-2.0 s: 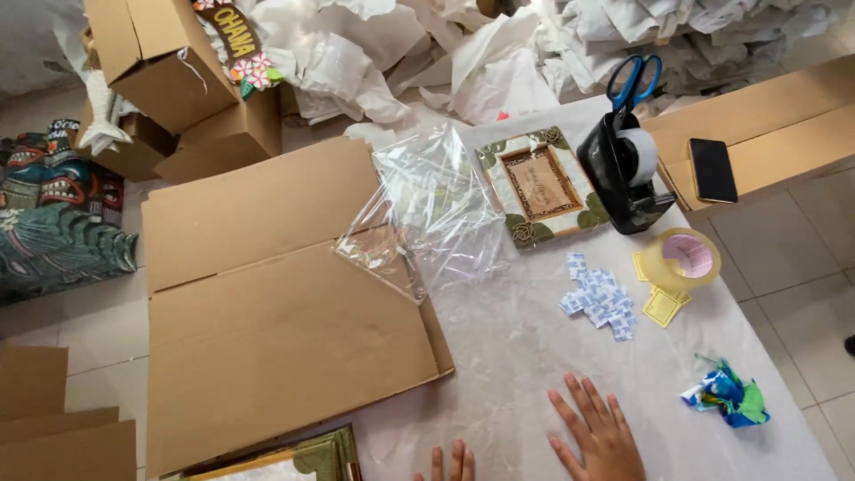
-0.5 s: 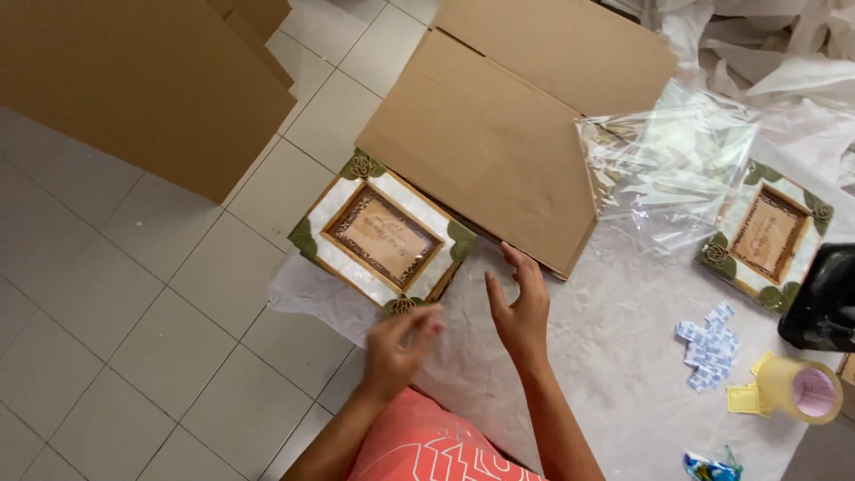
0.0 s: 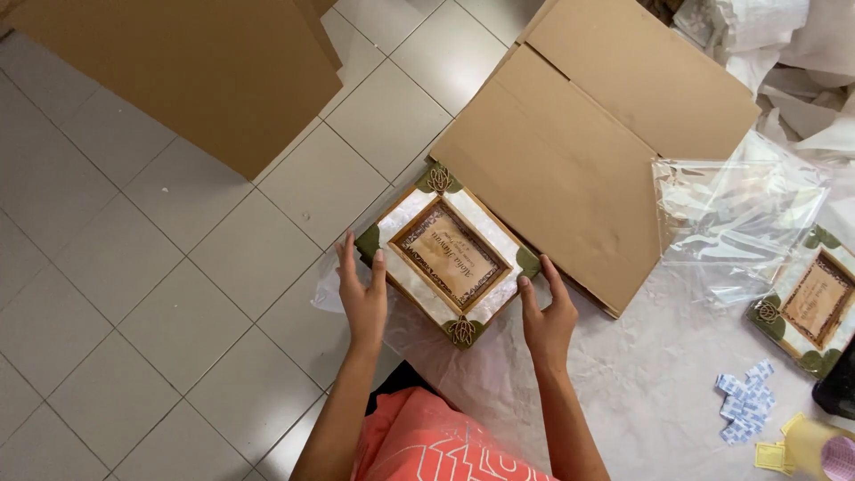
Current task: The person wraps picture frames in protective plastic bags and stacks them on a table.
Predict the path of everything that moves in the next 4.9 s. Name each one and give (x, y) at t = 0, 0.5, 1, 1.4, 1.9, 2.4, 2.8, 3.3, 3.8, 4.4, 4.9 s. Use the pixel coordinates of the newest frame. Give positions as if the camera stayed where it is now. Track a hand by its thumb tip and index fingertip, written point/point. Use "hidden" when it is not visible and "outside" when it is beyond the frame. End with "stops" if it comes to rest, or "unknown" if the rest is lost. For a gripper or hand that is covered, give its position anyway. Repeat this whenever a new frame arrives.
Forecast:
green and white picture frame: (449, 254) (456, 256) (637, 383) (630, 416) (602, 384) (605, 386) (612, 395) (623, 400) (634, 408) stops
clear plastic bag: (715, 220) (715, 220) (715, 220) (715, 220) (715, 220) (715, 220) (715, 220) (715, 220) (712, 211) (681, 307) (659, 328)
left hand: (380, 251)/(351, 233) (384, 264)/(348, 237) (611, 396)/(628, 380) (670, 420)/(699, 388) (638, 358)/(626, 340) (618, 348)/(600, 327) (619, 350)/(609, 325) (602, 347)/(596, 323) (605, 346)/(601, 324) (587, 323)/(588, 310) (594, 334)/(589, 325)
right hand: (524, 277)/(546, 255) (547, 305)/(577, 278) (715, 450)/(779, 412) outside (669, 464)/(656, 459) (674, 460)/(680, 456) (668, 462)/(669, 461) (683, 451)/(697, 445) (668, 274)/(680, 256) (683, 386)/(702, 379) (675, 408)/(683, 395)

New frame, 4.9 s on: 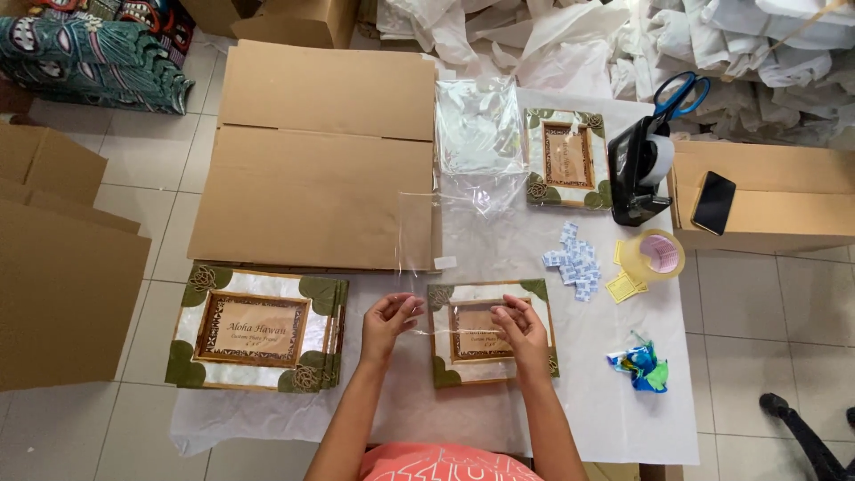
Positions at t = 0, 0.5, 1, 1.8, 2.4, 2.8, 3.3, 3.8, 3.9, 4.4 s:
green and white picture frame: (490, 331) (490, 331) (490, 331) (490, 331) (490, 331) (490, 331) (490, 331) (490, 331) (490, 333) (471, 336)
clear plastic bag: (452, 262) (434, 262) (455, 259) (477, 266) (436, 265) (438, 236) (407, 226) (403, 219) stops
left hand: (413, 301)/(412, 296) (395, 282)/(405, 279) (420, 289)/(414, 281) (441, 279)/(439, 283) (432, 289)/(428, 300) (449, 319)/(434, 277) (410, 284)/(375, 242) (398, 293)/(414, 271) (403, 292)/(413, 270) (407, 288)/(409, 265)
right hand: (499, 312)/(505, 297) (495, 305)/(501, 291) (525, 311)/(532, 283) (596, 306)/(622, 265) (493, 302)/(479, 300) (477, 296)/(466, 293) (455, 295)/(444, 284) (512, 313)/(504, 302) (543, 328)/(547, 308) (530, 341)/(533, 340)

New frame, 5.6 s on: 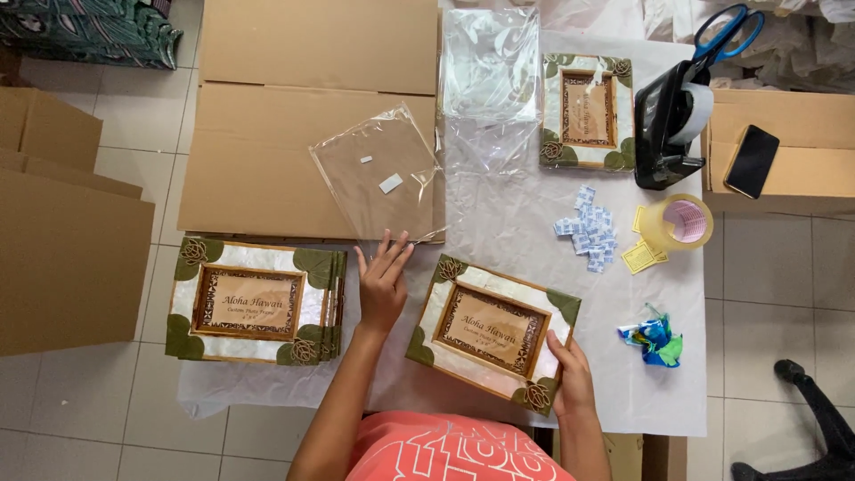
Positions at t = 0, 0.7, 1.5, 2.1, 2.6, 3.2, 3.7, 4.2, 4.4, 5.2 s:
green and white picture frame: (492, 331) (492, 317) (491, 307) (495, 300) (491, 302) (492, 309) (495, 318) (508, 325) (499, 315) (454, 325)
clear plastic bag: (381, 176) (390, 182) (386, 183) (391, 187) (389, 173) (393, 180) (395, 183) (397, 181) (390, 179) (400, 179)
left hand: (394, 269)/(414, 249) (401, 271)/(424, 251) (399, 282)/(425, 259) (408, 282)/(423, 269) (403, 271)/(416, 268) (396, 264)/(408, 262) (396, 268)/(412, 256) (400, 269)/(417, 251) (406, 270)/(420, 253) (420, 274)/(421, 248)
right hand: (549, 333)/(543, 322) (552, 317)/(542, 304) (547, 315)/(534, 303) (548, 315)/(532, 302) (539, 317)/(528, 309) (529, 328)/(524, 321) (532, 336)/(531, 323) (559, 344)/(547, 327) (546, 341)/(530, 325) (506, 374)/(475, 341)

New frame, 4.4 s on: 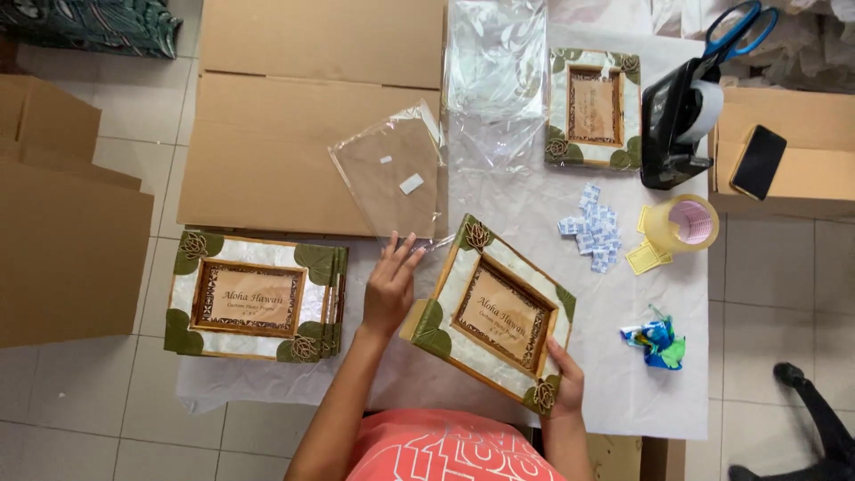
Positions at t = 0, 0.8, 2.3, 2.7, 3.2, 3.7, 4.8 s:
green and white picture frame: (501, 314) (455, 323) (509, 310) (505, 312) (508, 312) stops
clear plastic bag: (394, 175) (404, 175) (410, 202) (408, 214) (397, 212) stops
left hand: (408, 267)/(423, 250) (422, 272)/(424, 245) (453, 300)/(460, 273) (461, 286)/(460, 268) (511, 216)/(501, 214) (510, 223)/(488, 230) (508, 227)/(494, 230)
right hand: (548, 341)/(532, 324) (507, 373)/(476, 340) (519, 366)/(510, 350) (519, 367)/(520, 333) (522, 364)/(517, 331) (526, 365)/(519, 331) (527, 370)/(522, 333)

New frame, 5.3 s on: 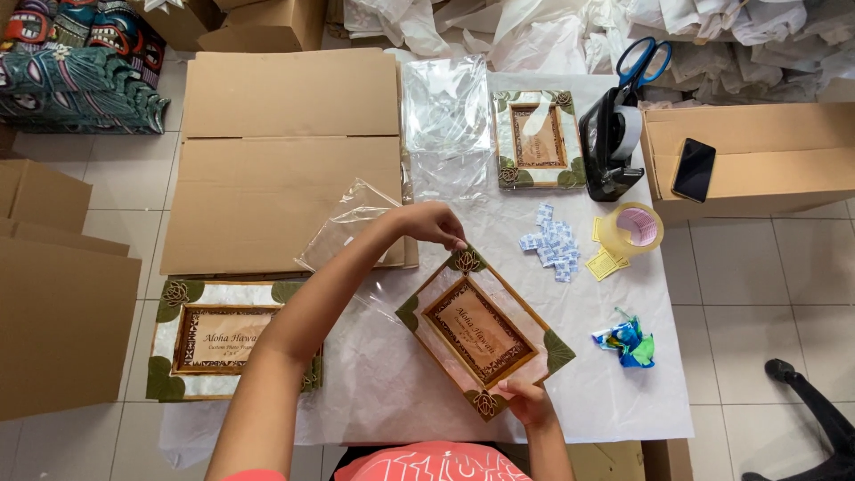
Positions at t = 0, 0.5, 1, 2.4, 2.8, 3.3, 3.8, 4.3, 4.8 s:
clear plastic bag: (361, 243) (362, 242) (356, 246) (362, 240) (361, 236) stops
left hand: (465, 249)/(463, 250) (454, 255)/(465, 250) (450, 253)/(447, 242) (429, 249)/(437, 246) (431, 259)/(437, 258) (424, 266)/(436, 259) (409, 262)/(426, 248) (403, 273)/(432, 247) (397, 287)/(440, 261)
right hand: (503, 383)/(497, 343) (505, 383)/(503, 342) (502, 377)/(498, 346) (525, 374)/(512, 340) (523, 369)/(512, 342) (517, 367)/(510, 347) (528, 369)/(513, 334) (518, 365)/(497, 340) (513, 364)/(493, 349)

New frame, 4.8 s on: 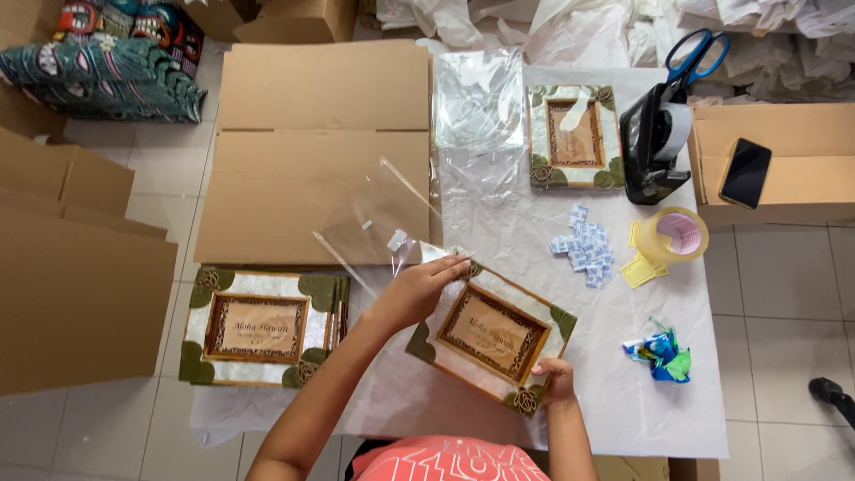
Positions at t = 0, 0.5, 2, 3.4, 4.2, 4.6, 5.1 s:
green and white picture frame: (492, 335) (494, 328) (501, 323) (499, 317) (494, 320) (497, 322) (489, 320)
clear plastic bag: (385, 230) (387, 230) (379, 230) (362, 226) stops
left hand: (422, 287)/(468, 263) (389, 277)/(378, 269) (397, 307)/(382, 280) (379, 313)/(376, 308) (378, 318)/(376, 313) stops
right hand: (537, 370)/(517, 352) (536, 368)/(543, 370) (538, 361)/(531, 338) (544, 365)/(532, 346) (534, 371)/(520, 341) (539, 370)/(526, 350) (529, 367)/(522, 356)

